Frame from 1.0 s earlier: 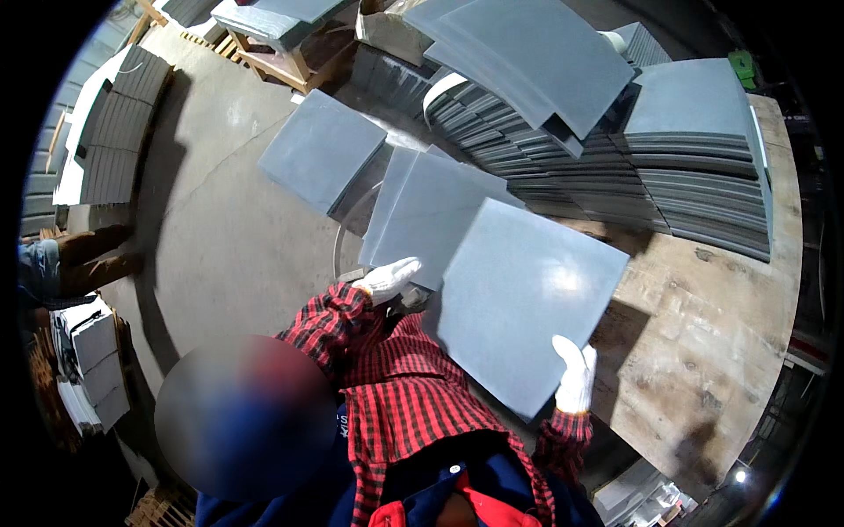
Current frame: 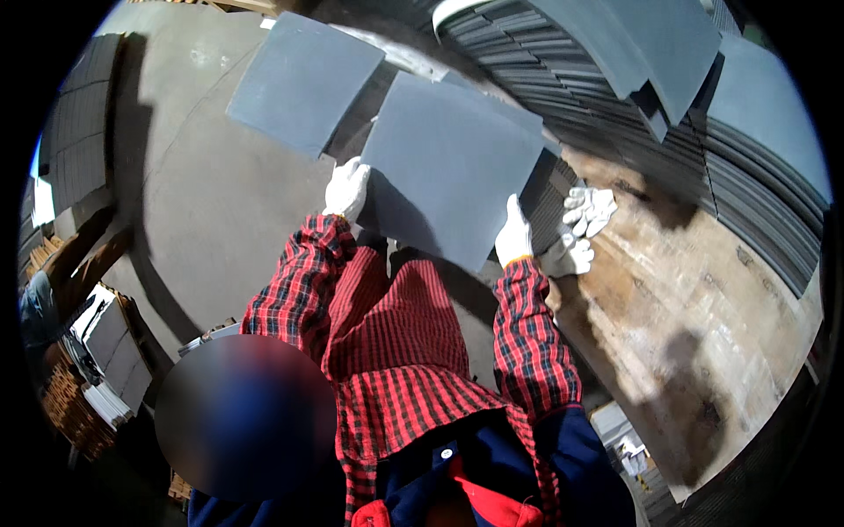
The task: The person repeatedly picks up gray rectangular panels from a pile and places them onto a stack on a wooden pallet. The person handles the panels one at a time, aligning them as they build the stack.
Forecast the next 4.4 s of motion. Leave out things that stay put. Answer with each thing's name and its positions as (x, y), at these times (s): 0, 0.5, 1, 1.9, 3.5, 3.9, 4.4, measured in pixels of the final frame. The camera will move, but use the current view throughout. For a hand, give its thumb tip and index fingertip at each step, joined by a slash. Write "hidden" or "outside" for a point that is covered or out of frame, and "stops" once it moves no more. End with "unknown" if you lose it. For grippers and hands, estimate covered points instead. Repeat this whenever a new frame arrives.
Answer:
left hand: (366, 169)/(364, 160) (286, 245)/(289, 231) (313, 374)/(321, 361) (268, 355)/(275, 345) (159, 156)/(182, 161) (187, 270)/(202, 263) (225, 416)/(233, 404)
right hand: (510, 216)/(511, 197) (548, 204)/(556, 194) (486, 286)/(487, 289) (366, 297)/(366, 288) (138, 209)/(147, 182) (153, 335)/(157, 314) (209, 417)/(213, 403)

